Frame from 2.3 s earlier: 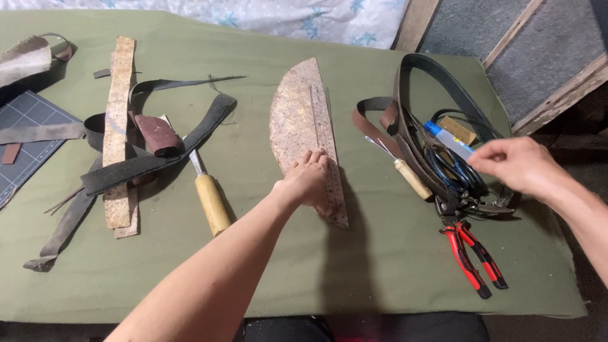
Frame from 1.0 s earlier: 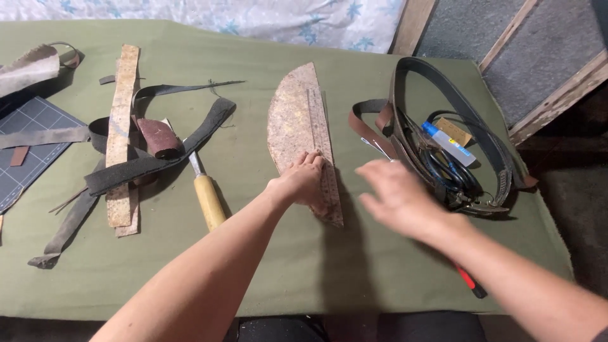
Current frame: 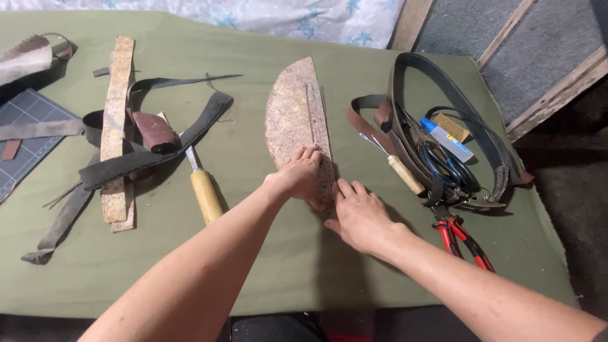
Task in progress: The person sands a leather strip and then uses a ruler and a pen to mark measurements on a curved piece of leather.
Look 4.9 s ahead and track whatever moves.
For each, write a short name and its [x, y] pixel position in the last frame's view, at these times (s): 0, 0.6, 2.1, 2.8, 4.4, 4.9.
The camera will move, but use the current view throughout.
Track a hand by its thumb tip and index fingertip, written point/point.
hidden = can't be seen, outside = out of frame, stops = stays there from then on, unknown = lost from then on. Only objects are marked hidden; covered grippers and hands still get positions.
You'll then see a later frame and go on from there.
left hand: [322, 216]/[318, 157] [320, 193]/[313, 143] [320, 201]/[325, 179] [332, 206]/[325, 179] [112, 146]/[112, 137] unknown
right hand: [328, 223]/[339, 194] [325, 227]/[326, 189] [333, 229]/[333, 192] [337, 226]/[338, 208] [347, 239]/[337, 202] [347, 237]/[335, 197]

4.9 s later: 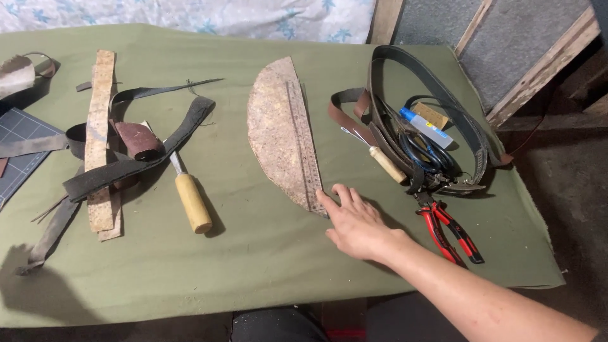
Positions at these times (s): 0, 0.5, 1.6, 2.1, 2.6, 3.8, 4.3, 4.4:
blue and clear ballpoint pen: hidden hidden hidden hidden hidden [312, 167] [306, 158] [309, 135]
right hand: [331, 231]/[318, 192] [331, 230]/[318, 190] [320, 224]/[309, 186] [321, 225]/[310, 188] [327, 233]/[317, 192] [326, 208]/[323, 195] [333, 138]/[326, 147] [332, 118]/[327, 124]

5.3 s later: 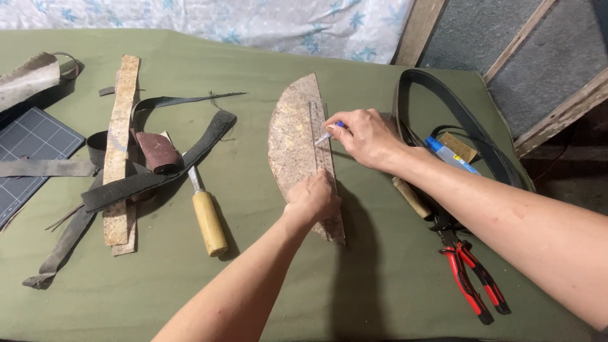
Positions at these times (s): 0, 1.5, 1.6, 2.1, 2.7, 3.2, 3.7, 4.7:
blue and clear ballpoint pen: [330, 133] [323, 146] [327, 137] [351, 134] [361, 134] [363, 132] [330, 138] [321, 155]
left hand: [329, 189]/[324, 178] [323, 181]/[325, 173] [323, 181]/[325, 172] [330, 192]/[324, 174] [333, 195]/[323, 173] [337, 200]/[322, 172] [336, 197]/[322, 170] [333, 193]/[322, 172]
right hand: [331, 125]/[326, 128] [323, 138]/[322, 142] [331, 127]/[330, 134] [388, 112]/[382, 114] [405, 107]/[386, 114] [405, 98]/[398, 102] [331, 127]/[325, 128] [325, 150]/[321, 153]

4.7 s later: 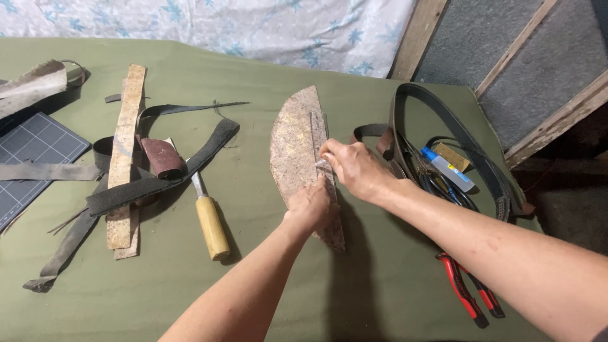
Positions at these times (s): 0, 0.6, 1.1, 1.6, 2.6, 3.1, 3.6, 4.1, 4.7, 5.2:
blue and clear ballpoint pen: [323, 161] [322, 158] [321, 168] [322, 167] [321, 171] [375, 176] [414, 213] [425, 221] [383, 198] [345, 177]
left hand: [332, 198]/[322, 178] [335, 200]/[321, 179] [335, 202]/[320, 179] [336, 205]/[320, 179] [338, 203]/[320, 179] [337, 203]/[320, 180] [336, 201]/[319, 181] [335, 212]/[325, 191] stops
right hand: [327, 155]/[322, 159] [327, 153]/[322, 153] [322, 158]/[320, 161] [324, 156]/[322, 159] [320, 157]/[319, 159] [356, 191]/[343, 197] [353, 207]/[344, 210] [356, 209]/[337, 206] [344, 176]/[330, 160] [344, 133]/[342, 119]

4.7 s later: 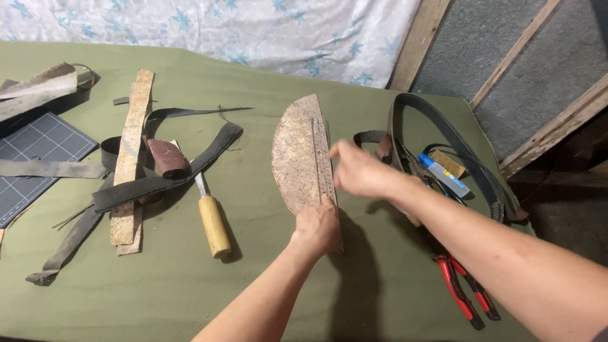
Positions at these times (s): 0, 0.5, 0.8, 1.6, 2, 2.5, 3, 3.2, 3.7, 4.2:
blue and clear ballpoint pen: [381, 199] [345, 177] [350, 146] [323, 166] [324, 181] [322, 179] [323, 177] [323, 191] [326, 191] [370, 181]
left hand: [330, 217]/[322, 198] [331, 215]/[324, 198] [329, 216]/[324, 199] [335, 224]/[323, 196] [332, 217]/[324, 197] [330, 217]/[323, 198] [331, 216]/[323, 197] [330, 214]/[324, 200] [330, 215]/[324, 202] [344, 240]/[322, 195]
right hand: [344, 176]/[330, 161] [344, 135]/[342, 122] [353, 120]/[350, 123] [325, 156]/[321, 160] [322, 172]/[319, 179] [320, 169]/[320, 179] [321, 169]/[320, 175] [322, 175]/[323, 182] [326, 175]/[324, 181] [353, 214]/[350, 213]

